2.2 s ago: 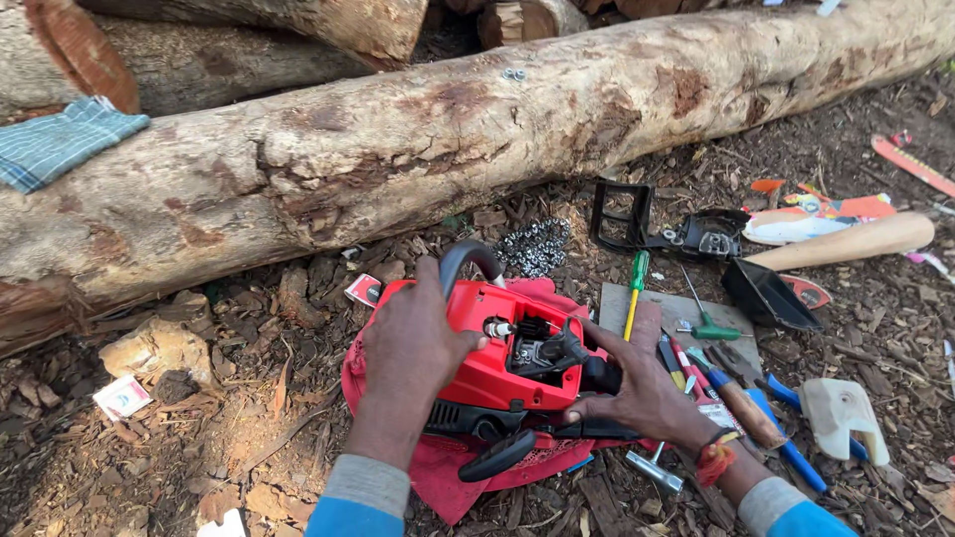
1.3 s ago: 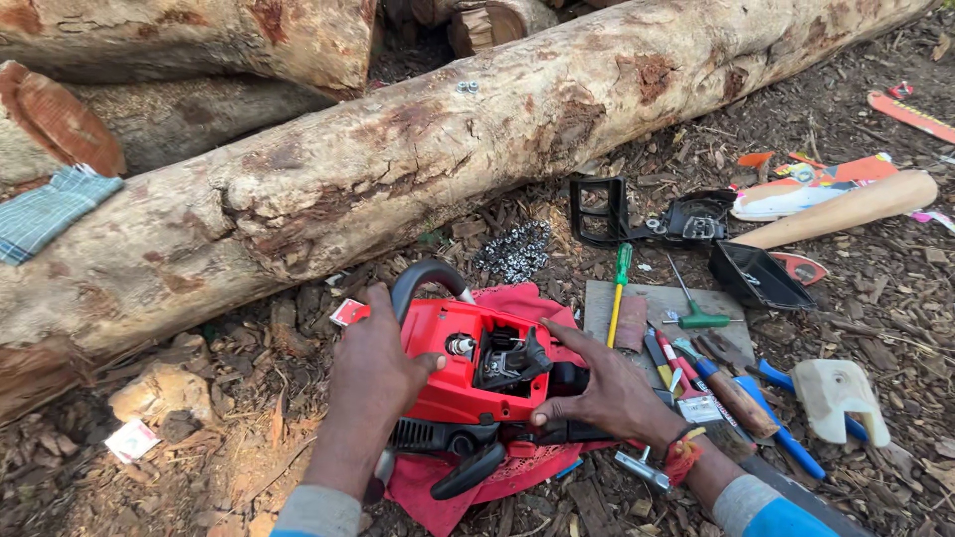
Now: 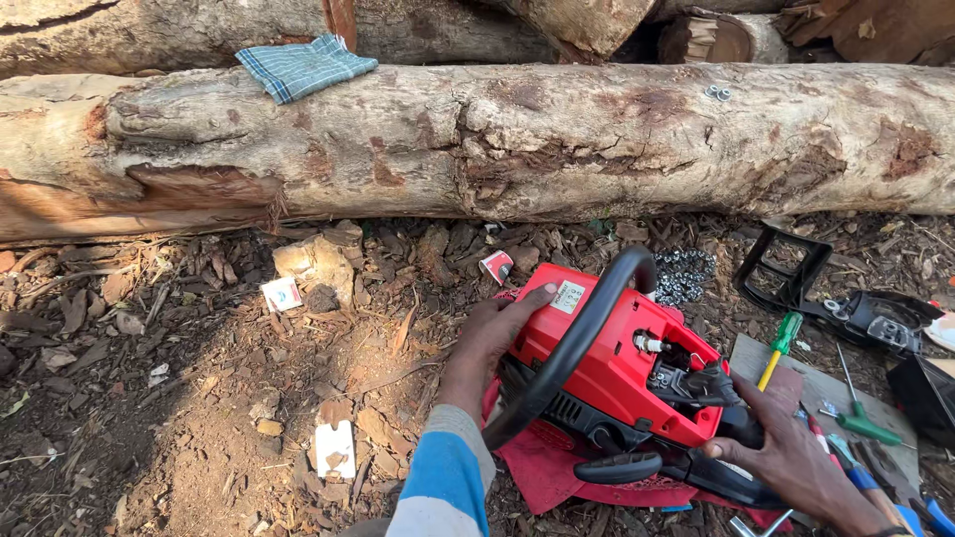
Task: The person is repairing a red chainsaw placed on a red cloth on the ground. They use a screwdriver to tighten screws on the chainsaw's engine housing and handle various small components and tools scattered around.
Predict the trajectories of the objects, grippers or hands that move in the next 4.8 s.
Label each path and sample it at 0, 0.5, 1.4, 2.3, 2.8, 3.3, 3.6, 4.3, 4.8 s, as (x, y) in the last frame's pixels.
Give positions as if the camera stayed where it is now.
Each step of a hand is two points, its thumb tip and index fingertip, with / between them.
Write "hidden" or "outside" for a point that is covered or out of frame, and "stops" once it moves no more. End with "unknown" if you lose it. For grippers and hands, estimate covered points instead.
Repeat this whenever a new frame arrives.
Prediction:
red chainsaw: (624, 373) (624, 378) (660, 391) (636, 403) (630, 403) (623, 402) (616, 405) (607, 403) (660, 401)
left hand: (552, 291)/(534, 307) (559, 299)/(544, 319) (594, 322)/(575, 334) (567, 311)/(553, 330) (567, 316)/(550, 337) (558, 317)/(539, 338) (546, 313)/(513, 315) (533, 309)/(517, 317) (643, 266)/(628, 236)
right hand: (706, 446)/(734, 369) (698, 459)/(741, 379) (747, 484)/(787, 394) (737, 464)/(729, 423) (729, 480)/(708, 429) (715, 479)/(702, 427) (782, 422)/(714, 424) (726, 428)/(710, 437) (761, 466)/(742, 463)

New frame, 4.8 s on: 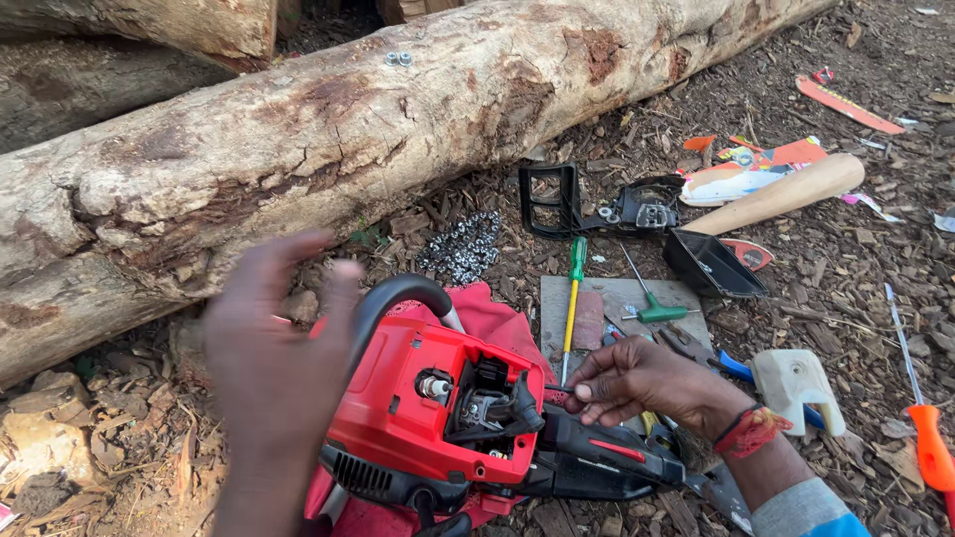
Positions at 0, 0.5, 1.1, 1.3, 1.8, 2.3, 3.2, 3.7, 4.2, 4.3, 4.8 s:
red chainsaw: (428, 413) (438, 412) (426, 417) (410, 416) (392, 420) (420, 414) (412, 418) (406, 416) (421, 414) (422, 412) (428, 410)
thin black choke rod: (561, 389) (575, 398) (558, 400) (546, 396) (545, 401) (562, 401) (542, 408) (536, 403) (539, 401) (541, 400) (569, 398)
left hand: (347, 280)/(320, 253) (483, 371)/(491, 353) (468, 378)/(466, 356) (447, 383)/(451, 360) (418, 392)/(427, 366) (464, 375)/(462, 350) (451, 382)/(448, 365) (444, 384)/(443, 367) (456, 377)/(459, 356) (462, 374)/(469, 353) (510, 355)/(511, 332)
right hand: (583, 391)/(574, 393) (595, 407)/(579, 401) (580, 400)/(587, 415) (567, 396)/(570, 412) (576, 405)/(575, 414) (589, 399)/(593, 413) (561, 408)/(571, 426) (560, 395)/(556, 403) (550, 394)/(551, 405) (551, 394)/(553, 406) (589, 386)/(591, 400)

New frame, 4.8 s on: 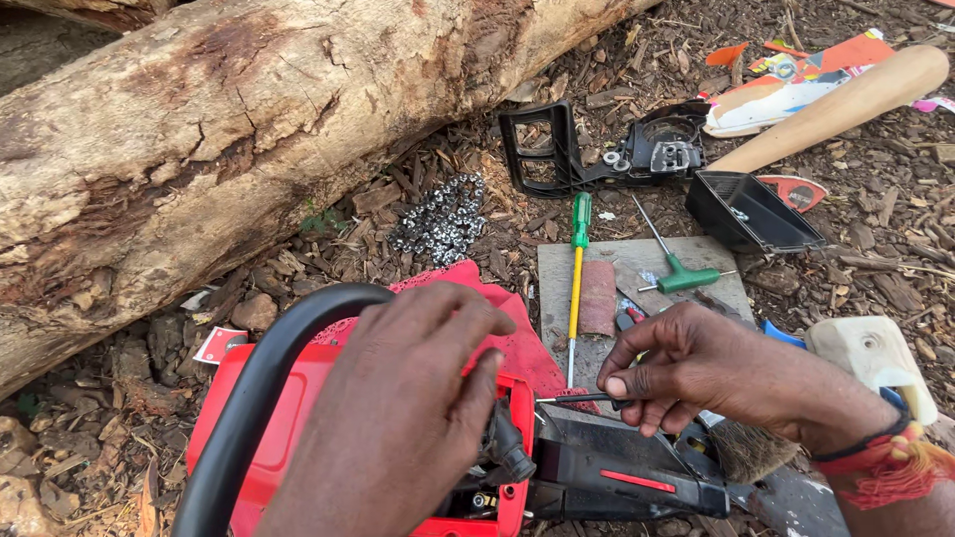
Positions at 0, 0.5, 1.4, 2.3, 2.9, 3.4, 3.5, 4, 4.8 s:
red chainsaw: (380, 455) (380, 455) (380, 455) (386, 452) (383, 433) (378, 478) (375, 483) (383, 486) (382, 486)
thin black choke rod: (579, 398) (620, 399) (602, 378) (569, 374) (587, 373) (627, 416) (630, 416) (643, 420) (631, 416)
left hand: (492, 371)/(492, 338) (576, 443)/(549, 399) (579, 377)/(560, 335) (436, 332)/(437, 303) (373, 327)/(343, 314) (407, 413)/(359, 348) (412, 412)/(362, 352) (416, 421)/(367, 354) (411, 420)/(363, 351)
right hand: (602, 384)/(607, 397) (651, 379)/(656, 393) (627, 374)/(621, 372) (599, 363)/(605, 367) (620, 383)/(608, 365) (659, 417)/(644, 389) (665, 418)/(650, 389) (666, 420)/(662, 389) (656, 416)/(649, 390)

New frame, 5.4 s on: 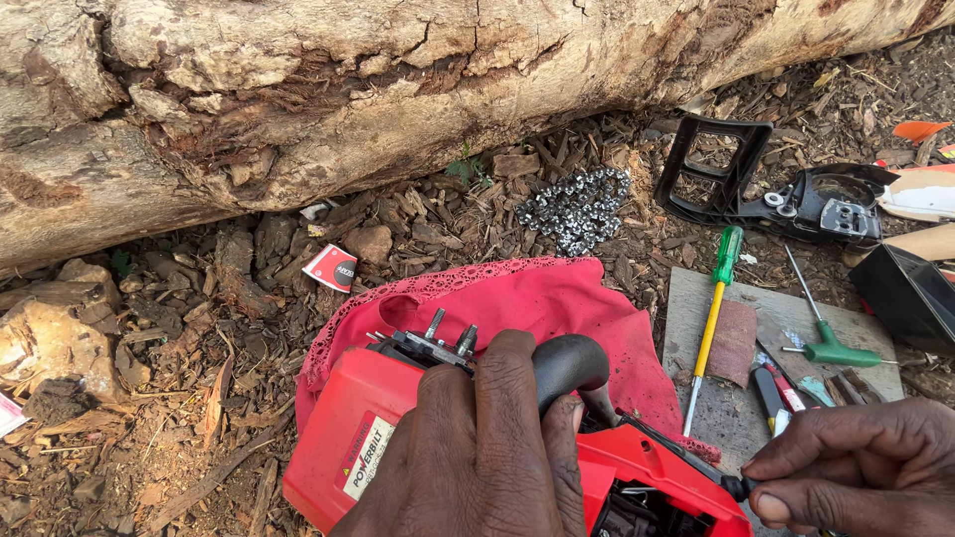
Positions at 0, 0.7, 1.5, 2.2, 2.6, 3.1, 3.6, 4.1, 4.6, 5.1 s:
red chainsaw: (507, 480) (518, 477) (520, 466) (513, 449) (546, 492) (522, 452) (524, 445) (515, 440) (523, 438) (516, 455)
thin black choke rod: (739, 486) (725, 476) (669, 437) (651, 424) hidden hidden hidden hidden hidden hidden
left hand: (562, 422)/(516, 332) (562, 378)/(524, 313) (516, 298)/(470, 275) (513, 285)/(470, 251) (606, 398)/(604, 339) (534, 471)/(547, 305) (542, 447)/(550, 308) (538, 427)/(540, 311) (549, 424)/(548, 321) (527, 521)/(544, 350)
right hand: (780, 499)/(768, 471) (745, 491)/(722, 469) (685, 438)/(662, 428) (671, 435)/(651, 420) (680, 405)/(660, 390) (668, 385)/(651, 377) (665, 376)/(650, 366) (662, 378)/(648, 380) outside/(678, 352) (673, 531)/(654, 444)

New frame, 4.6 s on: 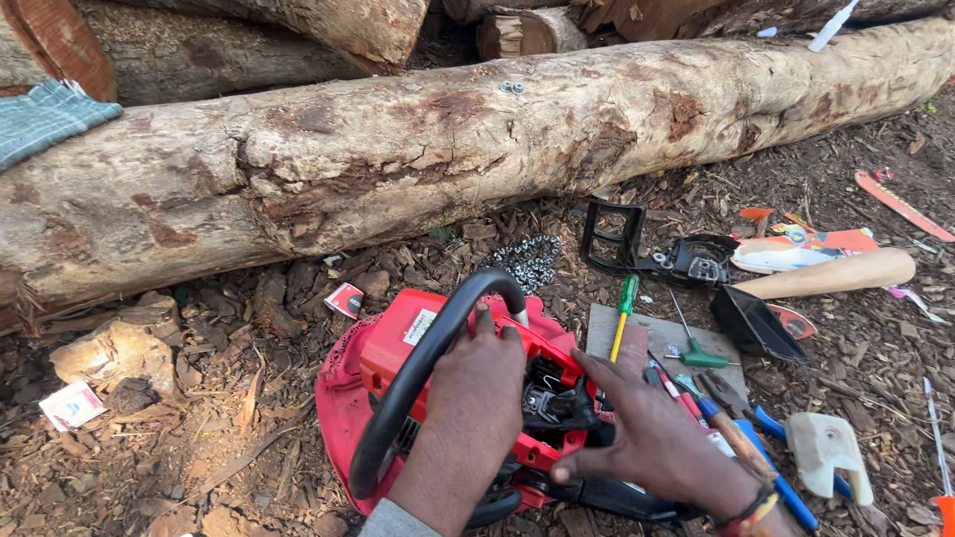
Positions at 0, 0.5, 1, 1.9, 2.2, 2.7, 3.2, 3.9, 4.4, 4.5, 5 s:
red chainsaw: (480, 403) (476, 406) (470, 413) (486, 405) (493, 400) (491, 398) (493, 396) (498, 401) (489, 402) (490, 401) (502, 399)
left hand: (498, 395)/(497, 328) (482, 442)/(493, 341) (484, 410)/(491, 356) (493, 403)/(493, 355) (513, 393)/(508, 356) (515, 388)/(500, 333) (551, 407)/(552, 355) (565, 441)/(598, 380) (543, 406)/(563, 376) (540, 395)/(555, 366) (483, 317)/(465, 244)
right hand: (561, 473)/(584, 351) (580, 463)/(570, 414) (584, 494)/(557, 444) (580, 449)/(584, 399) (590, 444)/(590, 385) (586, 454)/(587, 377) (583, 428)/(614, 375) (588, 433)/(611, 408) (585, 416)/(594, 387) (571, 402)/(578, 373) (574, 383)/(578, 361)

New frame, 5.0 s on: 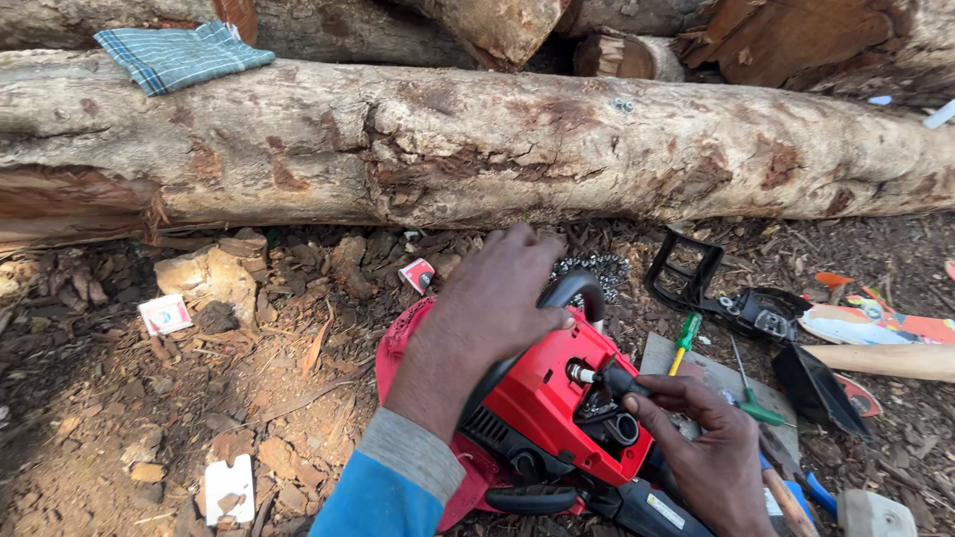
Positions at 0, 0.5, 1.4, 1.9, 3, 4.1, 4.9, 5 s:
red chainsaw: (555, 406) (558, 395) (565, 394) (549, 402) (532, 404) (548, 405) (514, 390) (515, 392)
black plastic tray with screws: (821, 391) (821, 391) (821, 391) (821, 391) (821, 391) (851, 442) outside outside
left hand: (563, 321)/(558, 248) (499, 320)/(478, 313) (498, 344)/(490, 311) (477, 362)/(479, 317) (507, 278)/(480, 244) (562, 303)/(529, 287) (515, 303)/(502, 271) (513, 303)/(500, 270)
right hand: (633, 407)/(639, 386) (570, 448)/(645, 343) (613, 482)/(658, 373) (593, 491)/(638, 369) (858, 491)/(859, 484) (889, 526)/(883, 498) outside outside

